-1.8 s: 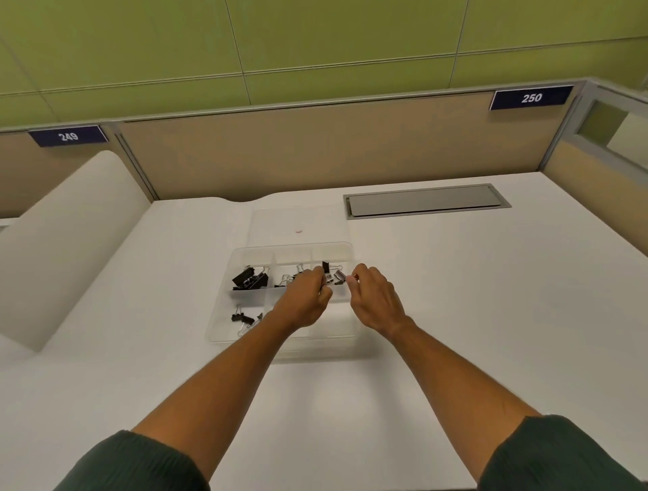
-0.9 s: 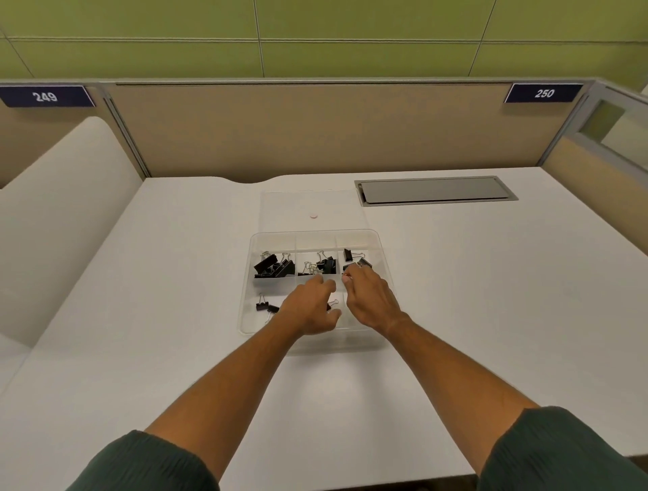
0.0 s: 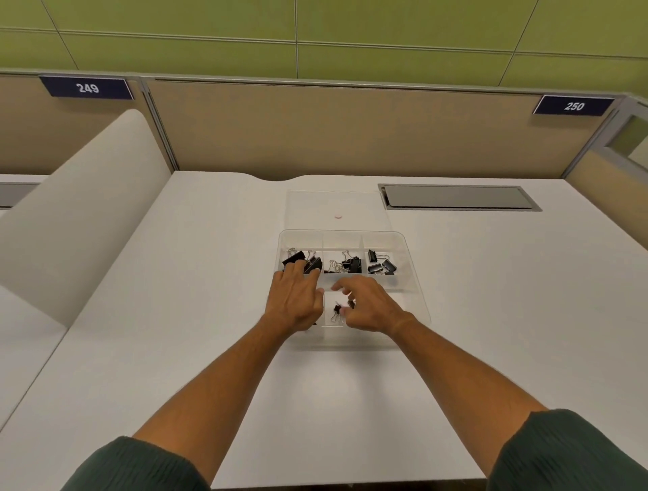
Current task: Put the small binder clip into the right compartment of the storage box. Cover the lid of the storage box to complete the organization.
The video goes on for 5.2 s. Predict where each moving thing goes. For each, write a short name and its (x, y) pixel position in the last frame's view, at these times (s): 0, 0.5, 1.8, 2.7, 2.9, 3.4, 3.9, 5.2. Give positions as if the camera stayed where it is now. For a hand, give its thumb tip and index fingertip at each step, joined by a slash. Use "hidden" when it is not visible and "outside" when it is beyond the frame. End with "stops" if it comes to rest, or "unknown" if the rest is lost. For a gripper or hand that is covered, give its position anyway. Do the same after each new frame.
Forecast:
clear plastic lid with orange dot: (337, 214) (337, 214) (337, 214) (339, 212) (339, 197) (343, 180) (343, 214) (346, 274)
left hand: (319, 287)/(315, 268) (322, 292)/(310, 254) (316, 219)/(291, 201) (302, 194)/(286, 200) (297, 183)/(282, 188) (276, 170)/(285, 182) (271, 202)/(273, 200) (281, 264)/(277, 261)
right hand: (346, 314)/(335, 290) (345, 299)/(350, 266) (363, 217)/(389, 203) (367, 207)/(388, 206) (370, 198)/(392, 194) (399, 189)/(407, 179) (416, 219)/(410, 217) (412, 263)/(417, 269)

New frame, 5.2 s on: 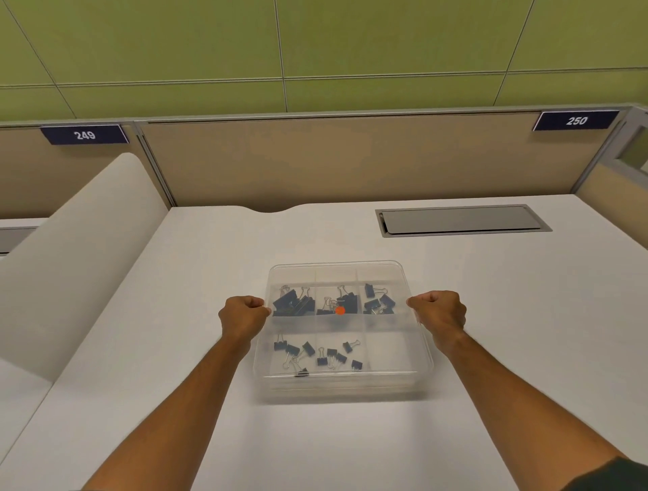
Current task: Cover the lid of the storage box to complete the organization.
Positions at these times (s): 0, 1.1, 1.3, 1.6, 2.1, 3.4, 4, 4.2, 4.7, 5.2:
left hand: (269, 308)/(265, 305) (273, 312)/(262, 298) (304, 332)/(273, 297) (325, 365)/(286, 309) (324, 366)/(286, 310) (267, 330)/(259, 314) (271, 274)/(269, 278) (275, 264)/(273, 274) (274, 264)/(272, 274) (303, 259)/(289, 272)
right hand: (410, 301)/(414, 308) (409, 303)/(415, 295) (371, 328)/(400, 294) (360, 369)/(394, 304) (363, 374)/(394, 304) (403, 314)/(409, 292) (403, 304)/(407, 294) (402, 306)/(406, 296) (391, 256)/(396, 269) (356, 255)/(377, 272)

